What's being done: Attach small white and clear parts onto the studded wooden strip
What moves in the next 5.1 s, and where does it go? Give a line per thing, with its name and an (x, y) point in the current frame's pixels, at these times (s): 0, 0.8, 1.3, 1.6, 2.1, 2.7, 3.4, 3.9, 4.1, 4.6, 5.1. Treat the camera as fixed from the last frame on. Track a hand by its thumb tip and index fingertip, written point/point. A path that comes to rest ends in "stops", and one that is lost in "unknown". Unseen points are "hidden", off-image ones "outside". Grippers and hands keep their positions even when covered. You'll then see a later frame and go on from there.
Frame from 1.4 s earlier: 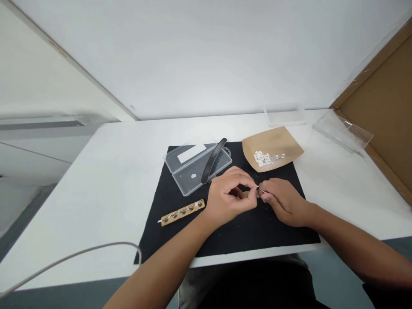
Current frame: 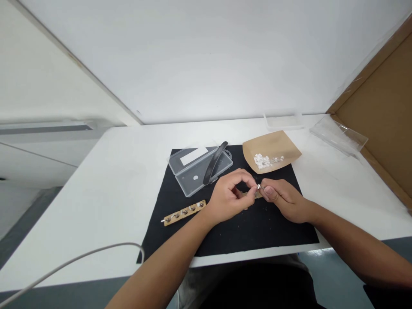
left hand: (257, 189)/(256, 190) (252, 196)/(253, 196) (253, 198)/(255, 198) (252, 194)/(255, 196) (249, 183)/(251, 189) (245, 181)/(248, 184) (245, 181)/(247, 184) (245, 181)/(248, 184) (246, 182)/(247, 184) (246, 181)/(249, 184) (254, 187)/(254, 191)
right hand: (264, 188)/(272, 201) (261, 194)/(257, 191) (261, 193)/(259, 193) (261, 194)/(258, 194) (261, 196)/(259, 197) (266, 193)/(266, 194) (267, 193)/(266, 194) (267, 194)/(265, 194) (268, 193)/(265, 193) (268, 198)/(266, 191) (261, 187)/(258, 180)

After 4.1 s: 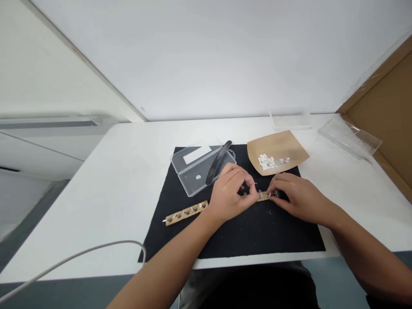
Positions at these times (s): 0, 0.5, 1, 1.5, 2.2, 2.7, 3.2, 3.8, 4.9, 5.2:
clear plastic strip of nail tips: hidden hidden hidden hidden hidden hidden hidden hidden (309, 160) (315, 149)
left hand: (250, 184)/(252, 187) (251, 184)/(254, 187) (259, 190)/(259, 194) (260, 187)/(262, 189) (257, 187)/(264, 190) (260, 186)/(271, 183) (247, 179)/(253, 178) stops
right hand: (273, 196)/(270, 196) (274, 201)/(271, 194) (266, 191)/(264, 183) (274, 179)/(273, 181) (315, 139)/(314, 137) (343, 140)/(339, 136) (320, 156)/(312, 156) (312, 160)/(308, 162) (316, 161)/(313, 163) (325, 149)/(320, 149)

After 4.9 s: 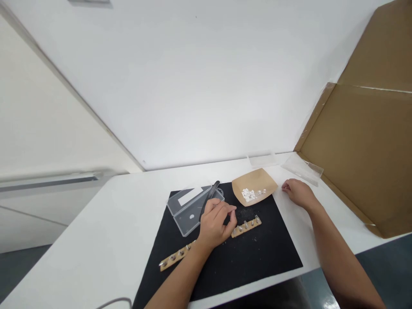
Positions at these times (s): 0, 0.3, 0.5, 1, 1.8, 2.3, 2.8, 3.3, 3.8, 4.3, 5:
black curved nail file: (209, 197) (209, 197) (209, 197) (209, 197) (209, 197) (209, 197) (209, 197) (209, 197) (209, 197) (214, 189) (206, 188)
clear plastic strip of nail tips: (281, 189) (281, 180) (285, 170) (248, 200) (247, 202) (246, 203) (251, 196) (249, 205) (253, 204) (275, 189) (299, 173)
left hand: (231, 211)/(236, 210) (232, 212)/(237, 211) (230, 210)/(235, 206) (241, 215)/(236, 196) (237, 211)/(240, 207) (237, 209)/(239, 202) (231, 207)/(235, 204) (239, 213)/(242, 209) (243, 214)/(245, 207) (221, 197)/(213, 187) (206, 195)/(201, 197)
right hand: (286, 189)/(285, 191) (287, 180)/(285, 180) (291, 173)/(291, 172) (260, 192)/(260, 192) (256, 195)/(254, 198) (254, 204)/(254, 204) (266, 189)/(266, 189) (257, 199)/(251, 198) (257, 201)/(255, 202) unknown

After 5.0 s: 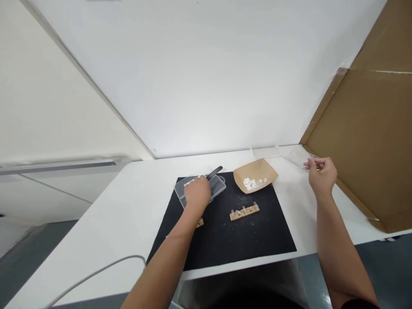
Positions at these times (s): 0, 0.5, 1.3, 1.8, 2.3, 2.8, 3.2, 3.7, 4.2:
black curved nail file: (209, 176) (246, 171) (253, 181) (248, 176) (252, 179) (257, 186) (253, 180) (245, 169) (248, 171)
small clear nail tip: hidden (269, 176) (260, 178) (258, 181) (256, 186) (257, 191) (254, 191) stops
left hand: (208, 182)/(204, 183) (242, 178)/(239, 170) (248, 187)/(248, 183) (240, 191)/(247, 180) (250, 194)/(256, 186) (250, 193)/(252, 192) (251, 193)/(250, 192) (251, 191)/(254, 191) (253, 192)/(254, 195)
right hand: (310, 158)/(313, 161) (269, 172)/(272, 177) (260, 178)/(262, 181) (258, 180)/(265, 181) (255, 186)/(262, 190) (255, 191)/(258, 193) (254, 191)/(256, 193) (258, 189)/(253, 186) (260, 191)/(253, 188)

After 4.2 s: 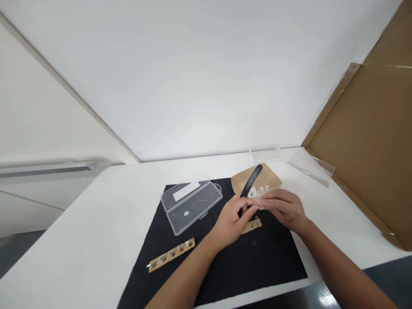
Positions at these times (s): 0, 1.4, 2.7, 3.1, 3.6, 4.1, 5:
small clear nail tip: (258, 203) (257, 185) (252, 187) (253, 189) (251, 190) (251, 190) (253, 185)
left hand: (257, 207)/(258, 209) (249, 198)/(253, 194) (246, 199)/(250, 198) (247, 198)/(249, 200) (247, 198)/(250, 199) stops
right hand: (265, 206)/(258, 204) (259, 185)/(259, 189) (255, 187)/(257, 193) stops

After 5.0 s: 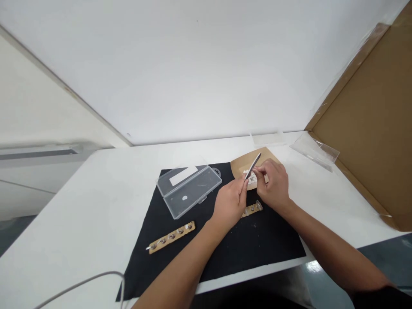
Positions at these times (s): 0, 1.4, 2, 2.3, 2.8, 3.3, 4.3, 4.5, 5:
black curved nail file: (252, 168) (253, 170) (252, 170) (252, 169) (225, 164) (220, 171) (221, 171) (222, 170) (223, 167)
small clear nail tip: (254, 170) (256, 168) (255, 168) (253, 170) (255, 173) (249, 180) (253, 188) (250, 188) (244, 188)
left hand: (247, 183)/(249, 180) (247, 185)/(251, 183) (248, 186)/(251, 182) (247, 185)/(251, 179) (223, 173)/(221, 166) (247, 181)/(249, 181) (254, 188)/(254, 194) (250, 188)/(250, 196) (244, 186)/(243, 195)
right hand: (255, 171)/(257, 179) (257, 170)/(261, 179) (257, 170)/(261, 178) (258, 169)/(261, 177) (258, 174)/(264, 180) (255, 180)/(261, 188) (252, 190)/(253, 185) (251, 195)/(251, 191) (250, 220)/(255, 206)

